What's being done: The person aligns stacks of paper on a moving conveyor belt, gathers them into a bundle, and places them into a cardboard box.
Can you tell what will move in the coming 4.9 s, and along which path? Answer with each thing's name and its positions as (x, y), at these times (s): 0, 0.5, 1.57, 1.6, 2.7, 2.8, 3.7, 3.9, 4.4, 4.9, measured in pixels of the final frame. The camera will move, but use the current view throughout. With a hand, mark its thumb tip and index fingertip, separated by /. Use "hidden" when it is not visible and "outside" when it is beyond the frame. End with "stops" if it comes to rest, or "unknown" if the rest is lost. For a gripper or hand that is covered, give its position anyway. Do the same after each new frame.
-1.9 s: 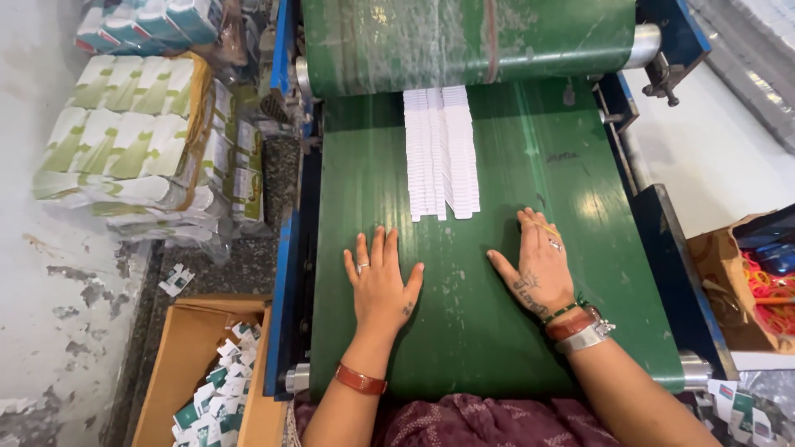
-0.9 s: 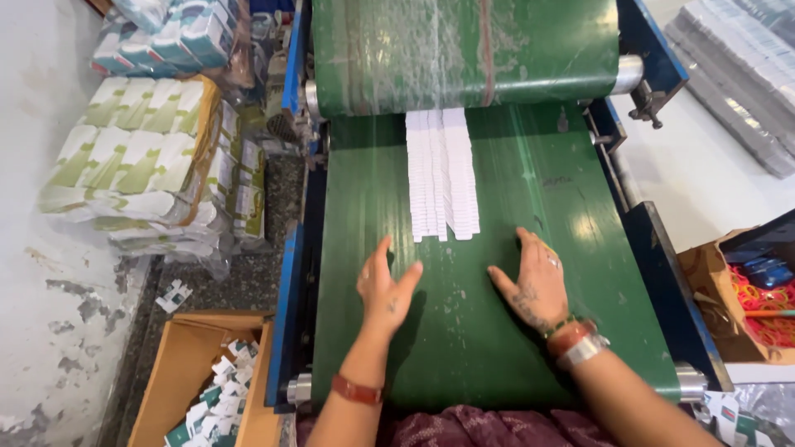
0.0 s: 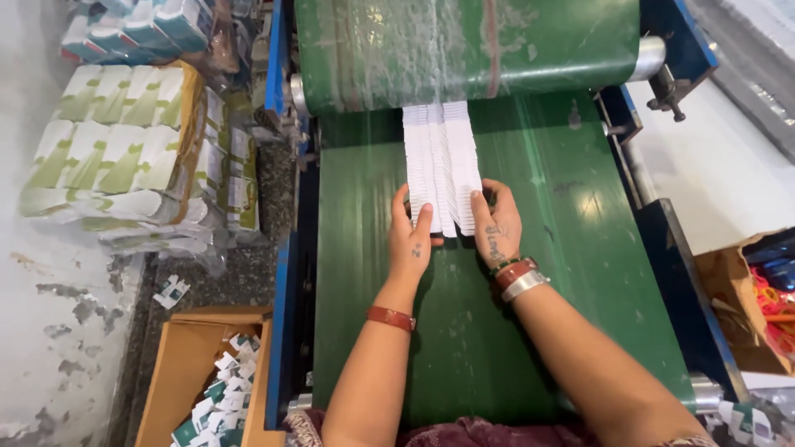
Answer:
stack of flat white and teal cartons: (442, 169) (439, 172) (440, 175) (440, 176) (441, 179) (441, 181) (441, 183) stops
left hand: (428, 209)/(408, 189) (427, 212)/(402, 188) (427, 219)/(401, 195) (427, 220)/(401, 195) (430, 228)/(404, 202) (429, 229)/(403, 203) (431, 235)/(405, 208) (432, 237)/(406, 210) (433, 241)/(406, 213) (433, 244)/(406, 216)
right hand: (476, 198)/(484, 188) (477, 200)/(480, 189) (476, 208)/(479, 196) (476, 208)/(479, 196) (479, 216)/(481, 204) (478, 217)/(480, 204) (479, 224)/(481, 210) (480, 226)/(482, 211) (482, 229)/(483, 214) (482, 232)/(484, 217)

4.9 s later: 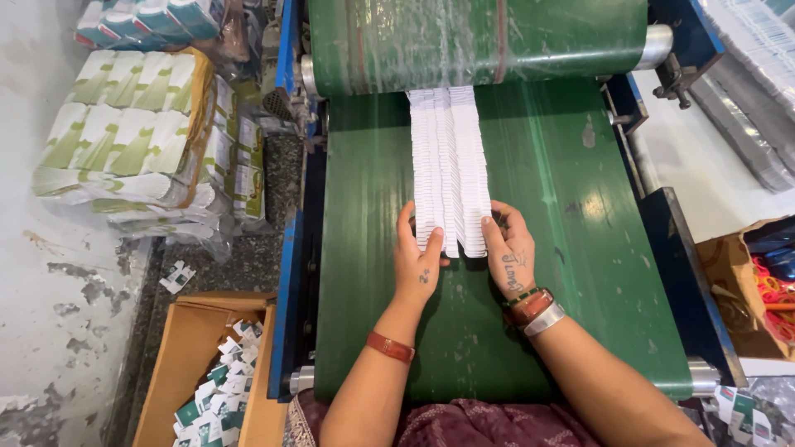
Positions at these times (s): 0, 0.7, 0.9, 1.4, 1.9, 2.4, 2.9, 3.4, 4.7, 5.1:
stack of flat white and teal cartons: (450, 173) (449, 179) (448, 182) (448, 182) (448, 187) (446, 158) (445, 166) (467, 277) (468, 265) (492, 275)
left hand: (438, 230)/(413, 202) (439, 240)/(413, 212) (438, 242)/(413, 214) (439, 245)/(413, 216) (429, 243)/(406, 223) (417, 144)/(421, 144) (417, 126)/(414, 132) (436, 266)/(424, 225) (457, 320)/(412, 238) (461, 294)/(484, 212)
right hand: (486, 219)/(488, 205) (487, 230)/(487, 215) (487, 232)/(488, 216) (487, 234)/(487, 220) (491, 236)/(489, 222) (485, 135)/(458, 140) (463, 119)/(445, 129) (492, 254)/(486, 229) (461, 311)/(463, 279) (417, 389)/(396, 370)

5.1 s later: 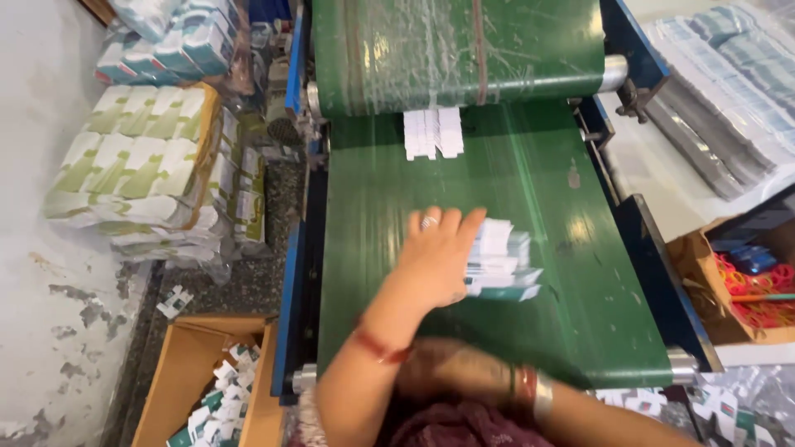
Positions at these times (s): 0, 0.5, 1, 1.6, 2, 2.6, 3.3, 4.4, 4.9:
stack of flat white and teal cartons: (484, 261) (480, 246) (465, 239) (459, 230) (454, 231) (438, 235) (471, 238) stops
yellow rubber band: hidden hidden (508, 217) (468, 221) hidden hidden hidden hidden hidden
left hand: (458, 282)/(475, 204) (464, 280)/(464, 197) (447, 256)/(460, 189) (459, 259)/(451, 168) (464, 232)/(449, 161) (324, 300)/(329, 274) (449, 255)/(461, 202) (445, 261)/(454, 201) (447, 260)/(458, 195)
right hand: (420, 370)/(399, 358) (593, 195)/(575, 166) (518, 213)/(509, 202) (465, 256)/(464, 191) (453, 262)/(444, 205) (445, 256)/(437, 200) (666, 245)/(670, 229) (726, 276)/(725, 276) (702, 214)/(701, 220)

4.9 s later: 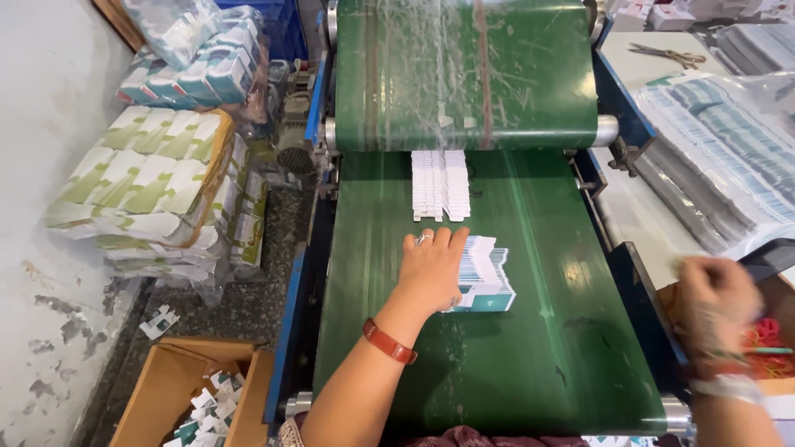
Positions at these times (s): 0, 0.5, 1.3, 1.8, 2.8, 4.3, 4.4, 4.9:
stack of flat white and teal cartons: (470, 273) (467, 275) (471, 275) (469, 281) (461, 278) (441, 297) (442, 298) (448, 291)
yellow rubber band: (679, 264) (477, 221) (485, 244) (500, 224) (465, 254) hidden hidden hidden
left hand: (447, 292)/(461, 230) (449, 297)/(464, 214) (455, 298)/(471, 232) (450, 304)/(472, 231) (469, 281)/(456, 223) (398, 322)/(392, 281) (405, 324)/(386, 260) (440, 339)/(413, 266)
right hand: (685, 266)/(684, 272) (481, 213)/(479, 215) (515, 247)/(508, 253) (491, 243)/(488, 197) (460, 306)/(451, 247) (451, 326)/(447, 262) (452, 327)/(448, 262) (465, 333)/(487, 251)

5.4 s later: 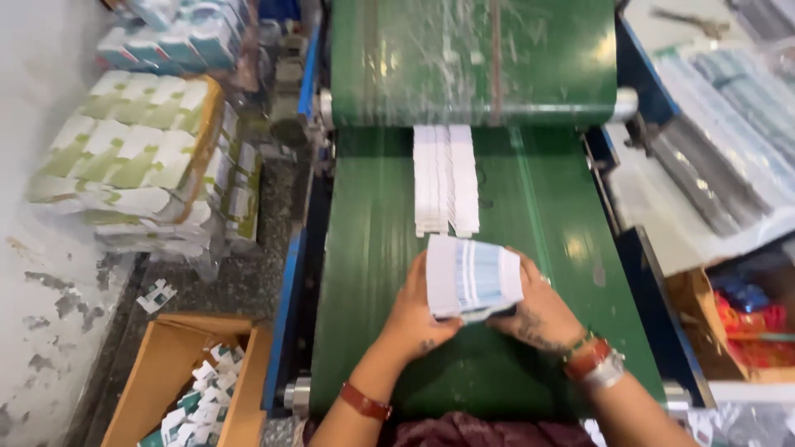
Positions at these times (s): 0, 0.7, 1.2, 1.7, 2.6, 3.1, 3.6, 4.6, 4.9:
stack of flat white and teal cartons: (471, 279) (647, 351) hidden hidden hidden hidden hidden hidden hidden
yellow rubber band: hidden hidden hidden hidden hidden hidden (447, 354) (507, 322) (492, 312)
left hand: (459, 326)/(432, 253) (599, 397)/(633, 309) (420, 333)/(412, 290) (418, 330)/(414, 294) (417, 328)/(422, 310) (444, 355)/(435, 319) (439, 350)/(429, 349) (428, 333)/(383, 296) (432, 334)/(390, 288)
right hand: (492, 326)/(494, 256) (627, 358)/(658, 321) unknown

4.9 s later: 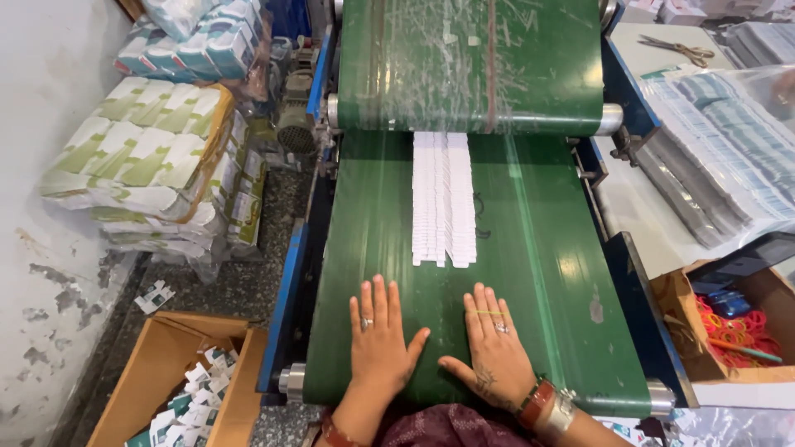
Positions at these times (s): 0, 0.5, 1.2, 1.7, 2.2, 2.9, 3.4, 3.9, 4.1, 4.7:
stack of flat white cartons: (443, 199) (443, 199) (443, 199) (443, 199) (443, 199) (443, 199) (451, 205) (449, 182) (449, 175) (445, 207)
yellow rubber band: (486, 312) (520, 311) (540, 273) (507, 310) (512, 305) hidden hidden hidden hidden hidden
left hand: (427, 332)/(388, 286) (448, 345)/(417, 293) (481, 385)/(485, 343) (450, 342)/(433, 310) (450, 345)/(429, 299) (424, 303)/(399, 274) (421, 242)/(420, 235) (426, 173)/(422, 174) (420, 154)/(435, 162) (416, 174)/(416, 175)
right hand: (441, 361)/(468, 298) (467, 346)/(506, 292) (479, 299)/(525, 255) (470, 342)/(491, 311) (464, 342)/(489, 296) (468, 313)/(495, 273) (475, 237)/(462, 243) (478, 168)/(452, 174) (477, 151)/(451, 158) (464, 171)/(456, 179)

